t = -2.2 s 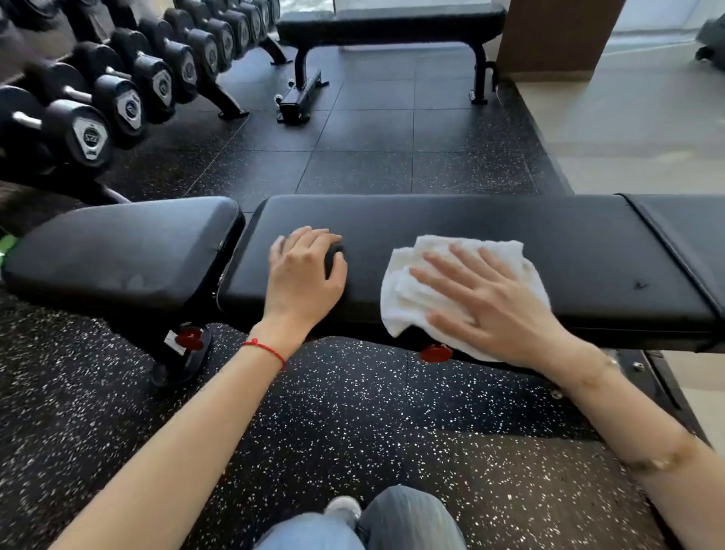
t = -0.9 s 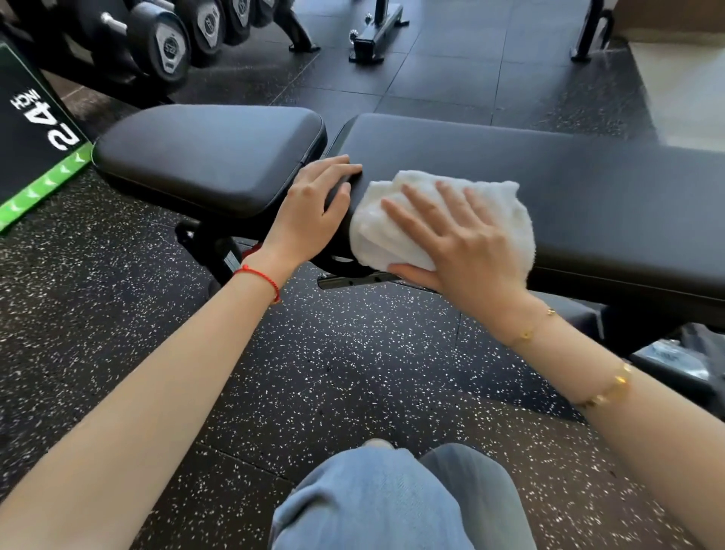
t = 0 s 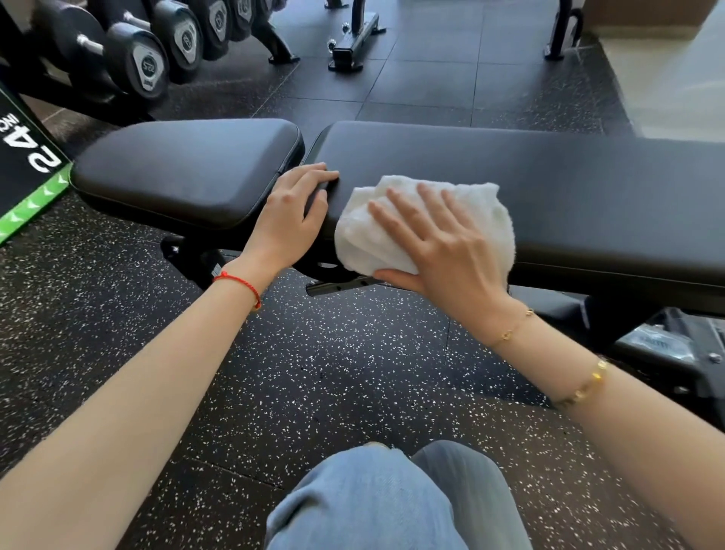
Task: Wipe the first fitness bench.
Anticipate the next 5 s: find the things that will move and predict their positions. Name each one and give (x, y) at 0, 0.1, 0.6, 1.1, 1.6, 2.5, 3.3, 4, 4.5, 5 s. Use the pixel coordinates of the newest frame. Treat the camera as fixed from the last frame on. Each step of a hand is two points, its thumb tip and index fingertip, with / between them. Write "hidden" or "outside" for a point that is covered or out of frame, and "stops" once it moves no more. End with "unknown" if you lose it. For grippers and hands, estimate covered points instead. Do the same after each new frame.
white cleaning cloth: (425, 230) (430, 233) (476, 240) (485, 241) (526, 248) (526, 243) outside outside outside outside
left hand: (318, 194)/(331, 178) (319, 193)/(331, 177) (351, 190)/(356, 173) (371, 196)/(371, 176) (370, 195)/(371, 175) (373, 196)/(373, 177) (571, 197)/(567, 176) (578, 205)/(571, 174) (576, 207)/(571, 175) (606, 202)/(588, 173)
right hand: (381, 261)/(389, 197) (386, 263)/(398, 197) (430, 270)/(443, 210) (439, 274)/(449, 211) (470, 279)/(485, 214) (460, 276)/(482, 207) (723, 317)/outside (724, 229)/(703, 187) outside/(705, 185) outside

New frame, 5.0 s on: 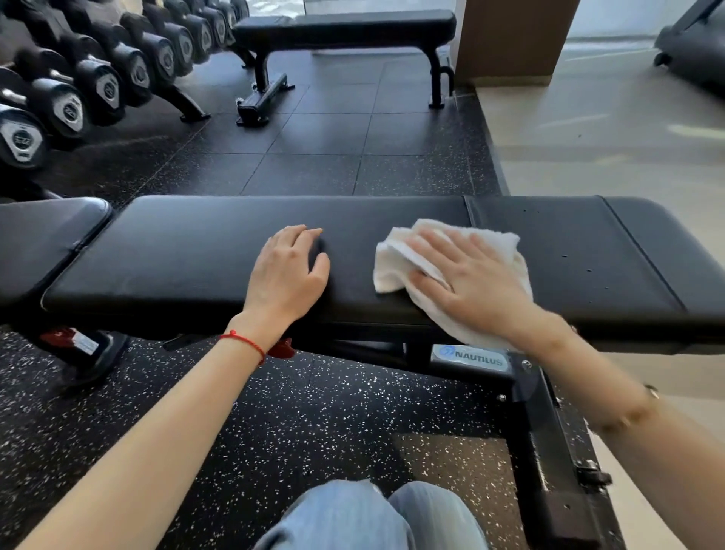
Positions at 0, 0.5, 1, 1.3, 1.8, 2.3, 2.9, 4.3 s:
white cleaning cloth: (455, 278) (494, 258) (523, 267) (589, 261) (530, 272) (504, 250) (496, 316) (628, 300)
left hand: (318, 254)/(315, 229) (384, 258)/(376, 228) (384, 258)/(375, 230) (382, 260)/(375, 231) (383, 259)/(376, 229) (382, 259)/(375, 230) (380, 258)/(374, 229) (502, 260)/(490, 226)
right hand: (417, 270)/(412, 237) (457, 246)/(452, 216) (489, 251)/(487, 221) (546, 247)/(552, 213) (503, 255)/(491, 228) (475, 237)/(465, 216) (467, 346)/(451, 295) (606, 276)/(608, 249)

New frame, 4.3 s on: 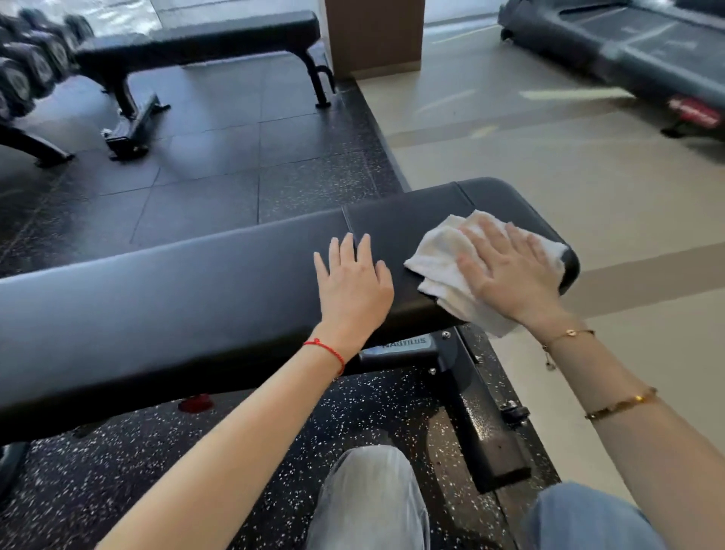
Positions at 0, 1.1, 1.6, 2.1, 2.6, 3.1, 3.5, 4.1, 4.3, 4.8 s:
white cleaning cloth: (485, 269) (524, 277) (503, 279) (538, 272) (515, 272) (511, 260) (465, 243) (474, 281) (492, 278) (499, 273)
right hand: (463, 254)/(464, 228) (503, 303)/(479, 262) (483, 317)/(468, 260) (511, 308)/(504, 254) (493, 306)/(480, 250) (491, 255)/(471, 223) (436, 247)/(418, 217) (451, 325)/(424, 273) (469, 321)/(450, 270) (468, 317)/(452, 262)

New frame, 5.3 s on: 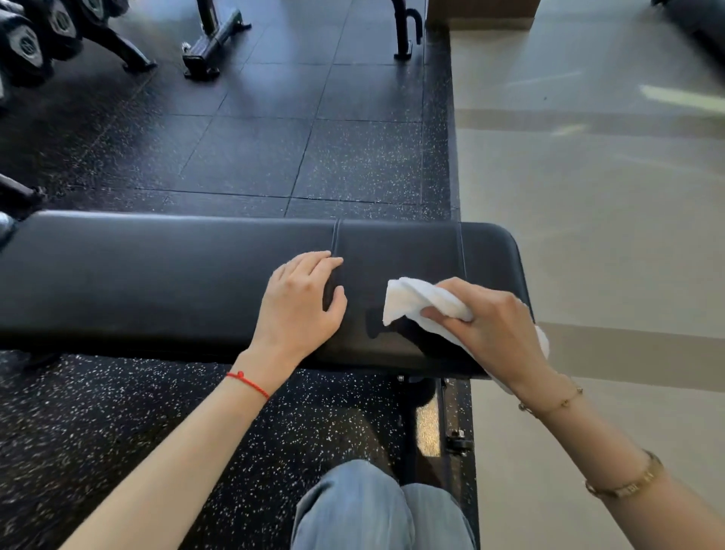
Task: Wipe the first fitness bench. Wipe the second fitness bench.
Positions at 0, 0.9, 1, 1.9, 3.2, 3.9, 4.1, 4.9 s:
white cleaning cloth: (459, 318) hidden hidden outside (263, 63) (338, 205) (343, 212) (314, 220)

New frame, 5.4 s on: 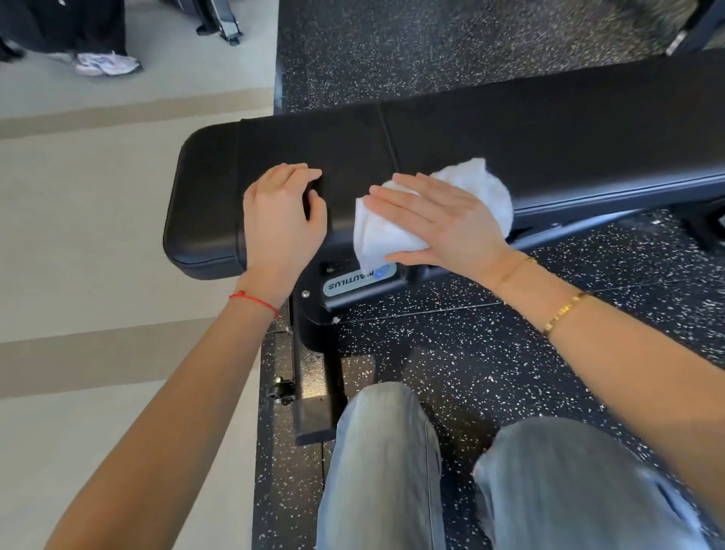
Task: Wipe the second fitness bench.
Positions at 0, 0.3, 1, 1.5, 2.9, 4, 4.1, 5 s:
white cleaning cloth: (433, 214) (489, 208) (640, 182) (655, 179) outside outside outside outside
left hand: (307, 192)/(315, 173) (362, 184)/(367, 167) (455, 162)/(454, 146) (460, 161)/(456, 143) (555, 146)/(553, 129) (562, 145)/(561, 129) (565, 143)/(564, 129) (609, 138)/(595, 118)
right hand: (386, 242)/(379, 190) (441, 235)/(441, 181) (585, 203)/(601, 146) (598, 202)/(613, 143) (678, 200)/(697, 142) (712, 192)/(722, 136) outside (691, 200)/(697, 143)

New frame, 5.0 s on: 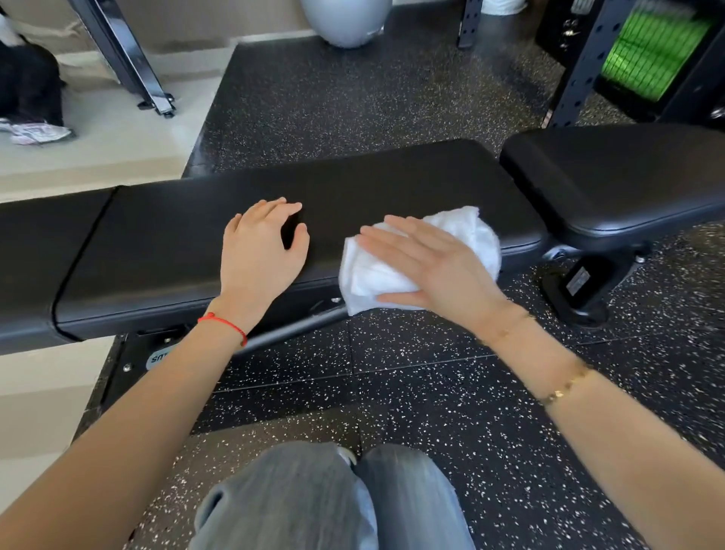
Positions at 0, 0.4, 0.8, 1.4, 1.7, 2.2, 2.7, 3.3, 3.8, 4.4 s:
white cleaning cloth: (419, 260) (406, 259) (426, 250) (431, 241) (476, 201) (622, 188) (630, 220) (697, 203) (710, 201) outside
left hand: (297, 225)/(295, 205) (297, 226)/(295, 206) (295, 226)/(294, 207) (309, 224)/(317, 210) (354, 195)/(361, 184) (482, 190)/(474, 177) (517, 203)/(493, 185) (510, 205)/(491, 185) stops
right hand: (377, 288)/(373, 231) (357, 288)/(360, 230) (379, 249)/(395, 216) (399, 254)/(396, 226) (444, 207)/(437, 190) (592, 196)/(578, 175) (607, 250)/(589, 207) (660, 230)/(652, 178) (670, 226)/(658, 178) (700, 216)/(684, 171)

